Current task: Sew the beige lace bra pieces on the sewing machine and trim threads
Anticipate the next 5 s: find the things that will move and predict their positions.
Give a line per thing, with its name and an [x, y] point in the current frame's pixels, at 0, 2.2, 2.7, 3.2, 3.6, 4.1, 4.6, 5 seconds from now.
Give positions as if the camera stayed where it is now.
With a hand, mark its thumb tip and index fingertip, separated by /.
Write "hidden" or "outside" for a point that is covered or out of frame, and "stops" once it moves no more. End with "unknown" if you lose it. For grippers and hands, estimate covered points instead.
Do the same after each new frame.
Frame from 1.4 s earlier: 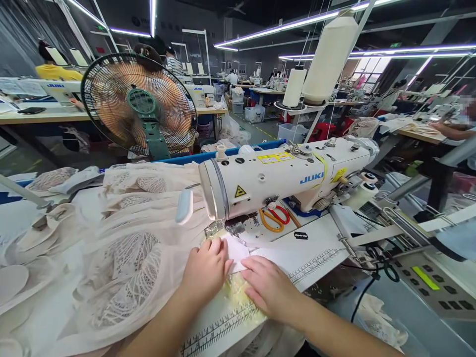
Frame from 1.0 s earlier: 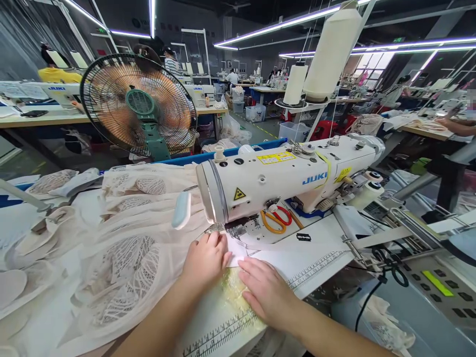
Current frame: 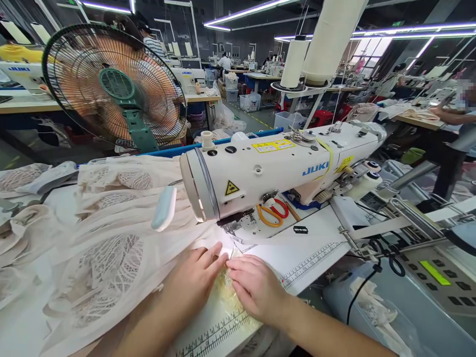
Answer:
beige lace bra piece: [104, 273] [106, 257] stops
beige lace bra piece: hidden [121, 356] [132, 340] [143, 325] [116, 313] [119, 311] [132, 311] [129, 313]
left hand: [211, 269]/[226, 258] [109, 272]/[127, 272] [194, 237]/[200, 231] [206, 222]/[205, 223] [214, 264]/[218, 249] [219, 251]/[222, 241] [224, 247]/[224, 237] [225, 248]/[225, 239]
right hand: [236, 283]/[225, 281] [251, 326]/[238, 329] [225, 279]/[222, 271] [204, 302]/[197, 294] [227, 303]/[219, 282] [236, 298]/[230, 277] [239, 293]/[232, 274] [239, 293]/[233, 275]

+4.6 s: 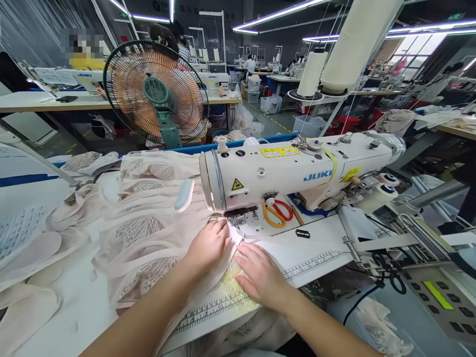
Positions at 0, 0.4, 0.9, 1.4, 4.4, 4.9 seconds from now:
beige lace bra piece: [152, 273] [150, 274] [147, 271] [148, 270] [128, 220] [128, 220]
beige lace bra piece: hidden hidden hidden hidden [147, 333] [116, 290]
left hand: [228, 236]/[230, 228] [229, 237]/[230, 230] [225, 231]/[226, 226] [228, 249]/[234, 245] [106, 332]/[123, 286] [64, 300]/[64, 272]
right hand: [236, 276]/[232, 260] [237, 276]/[233, 261] [237, 275]/[234, 261] [238, 274]/[234, 261] outside/[217, 307] [228, 282]/[221, 280]

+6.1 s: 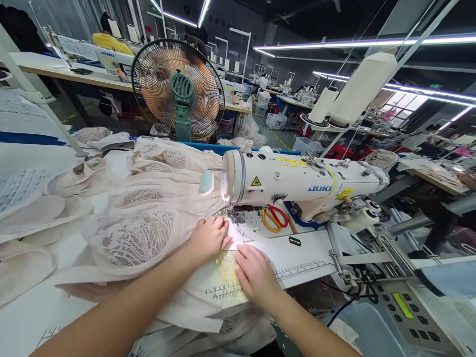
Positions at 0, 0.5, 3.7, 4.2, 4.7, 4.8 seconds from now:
beige lace bra piece: [135, 238] [141, 231] [180, 225] stops
beige lace bra piece: hidden hidden hidden [165, 258] [174, 273] [169, 273]

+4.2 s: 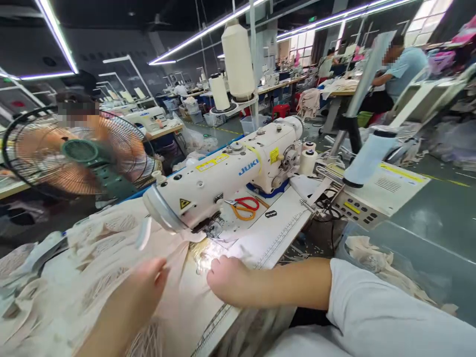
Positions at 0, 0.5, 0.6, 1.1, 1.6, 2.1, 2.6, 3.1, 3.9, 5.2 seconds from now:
beige lace bra piece: [152, 332] [172, 335] [168, 340] [170, 354] [178, 347] [177, 343] [176, 342] [175, 339] [163, 344] hidden
right hand: [215, 283]/[215, 282] [209, 312]/[197, 308] [212, 311]/[196, 309] [218, 294]/[208, 280] [223, 274]/[218, 269] [223, 270]/[221, 271] [223, 268]/[222, 270] [224, 267]/[222, 270] [224, 267]/[219, 270] [225, 264]/[220, 270]

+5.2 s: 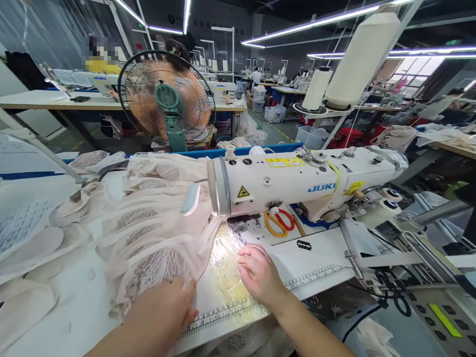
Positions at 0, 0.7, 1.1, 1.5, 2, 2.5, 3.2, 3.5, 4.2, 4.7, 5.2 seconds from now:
beige lace bra piece: hidden [138, 243] [115, 266] [122, 239] [131, 235] [133, 234] [136, 231] [139, 230] [132, 231] [130, 232] [136, 225]
beige lace bra piece: hidden hidden hidden [58, 324] [77, 313] stops
right hand: [243, 265]/[235, 267] [253, 347]/[240, 325] outside [247, 299]/[245, 303] [249, 300]/[243, 301] [214, 242]/[207, 242] [223, 242]/[209, 237] [223, 238]/[212, 234] [223, 255]/[214, 252] [261, 251]/[254, 248] [265, 264]/[262, 267]

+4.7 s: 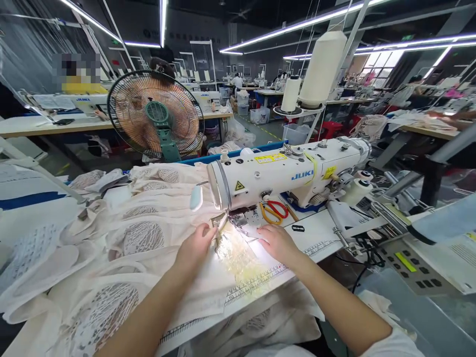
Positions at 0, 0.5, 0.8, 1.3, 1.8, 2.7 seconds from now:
beige lace bra piece: [143, 238] [147, 232] [146, 231] [141, 235] [141, 228] [141, 228]
thin white sewing thread: [245, 234] [252, 238] [264, 243] [256, 242] [260, 242] [262, 243]
left hand: [205, 240]/[215, 230] [225, 218]/[218, 215] [227, 227]/[225, 218] [223, 228]/[219, 229] [223, 229]/[224, 228] [219, 228]/[223, 227]
right hand: [262, 239]/[256, 237] [266, 248]/[264, 251] [288, 251]/[281, 247] [271, 242]/[271, 247] [287, 252]/[286, 256] [290, 253]/[289, 259]

